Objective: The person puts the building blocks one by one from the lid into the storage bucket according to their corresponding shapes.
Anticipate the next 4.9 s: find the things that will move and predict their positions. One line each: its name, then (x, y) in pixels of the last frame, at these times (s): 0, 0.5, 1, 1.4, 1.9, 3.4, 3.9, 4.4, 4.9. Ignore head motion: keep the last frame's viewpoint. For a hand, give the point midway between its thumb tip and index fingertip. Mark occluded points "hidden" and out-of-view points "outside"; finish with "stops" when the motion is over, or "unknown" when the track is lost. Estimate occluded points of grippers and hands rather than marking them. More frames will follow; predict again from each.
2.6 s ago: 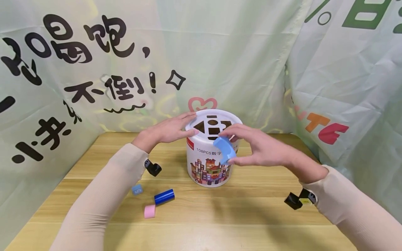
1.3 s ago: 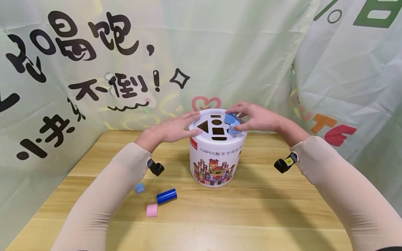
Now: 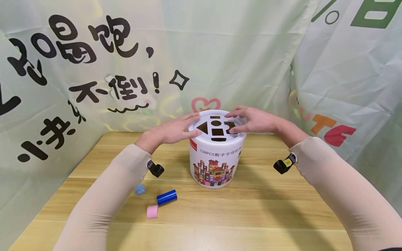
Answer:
dark blue cylinder block: (167, 197) (167, 197) (167, 197) (167, 197) (167, 197) (169, 198) (170, 194) (178, 180) (184, 159)
right hand: (232, 125) (236, 124) (240, 127) stops

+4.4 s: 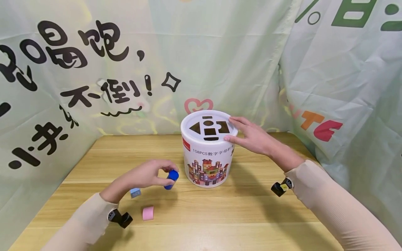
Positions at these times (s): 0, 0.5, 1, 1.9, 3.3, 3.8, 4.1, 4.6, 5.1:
dark blue cylinder block: (171, 179) (176, 158) (188, 132) (207, 112) hidden hidden hidden hidden hidden
left hand: (179, 180) (184, 157) (194, 128) (214, 107) (214, 121) (203, 124) (194, 132) (181, 149) (170, 176)

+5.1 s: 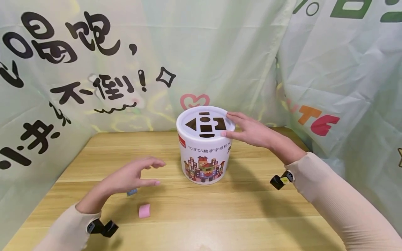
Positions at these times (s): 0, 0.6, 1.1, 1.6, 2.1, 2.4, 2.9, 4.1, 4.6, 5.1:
pink block: (144, 211) (144, 211) (143, 212) (141, 214) (142, 208) (148, 201) (158, 177) (196, 124) (207, 128) (208, 130)
left hand: (166, 174) (154, 206) (148, 216) (148, 219) (150, 215) (155, 207) (167, 181) (206, 126) (217, 131) (218, 133)

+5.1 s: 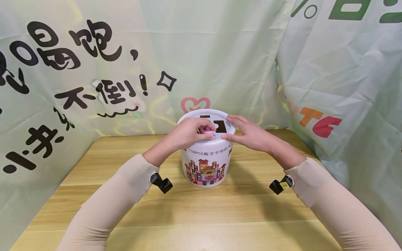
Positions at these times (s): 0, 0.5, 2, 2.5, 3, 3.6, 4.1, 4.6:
small light blue rectangular block: (133, 193) (133, 193) (133, 193) (133, 193) (133, 192) (136, 180) (148, 160) (168, 138)
left hand: (218, 135) (215, 135) (148, 162) (139, 179) (139, 191) (142, 180) (154, 160) (174, 137)

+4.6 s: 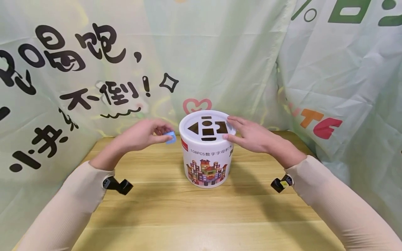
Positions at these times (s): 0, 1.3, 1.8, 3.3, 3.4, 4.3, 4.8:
small light blue rectangular block: (170, 137) (204, 110) (206, 115) hidden hidden hidden hidden
left hand: (176, 137) (210, 108) (212, 113) (175, 123) (172, 125) (124, 157) (107, 179)

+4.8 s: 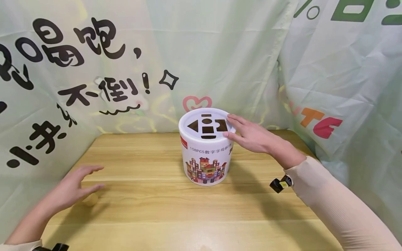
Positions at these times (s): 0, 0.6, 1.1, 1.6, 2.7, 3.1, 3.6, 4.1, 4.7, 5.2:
yellow semicircle block: (90, 199) (90, 199) (89, 199) (94, 192) (129, 150) (150, 141) (178, 128) (203, 128) (211, 133) hidden
left hand: (106, 176) (100, 193) (100, 198) (101, 191) (137, 151) (159, 142) (186, 129) (210, 127) (219, 134) (218, 134)

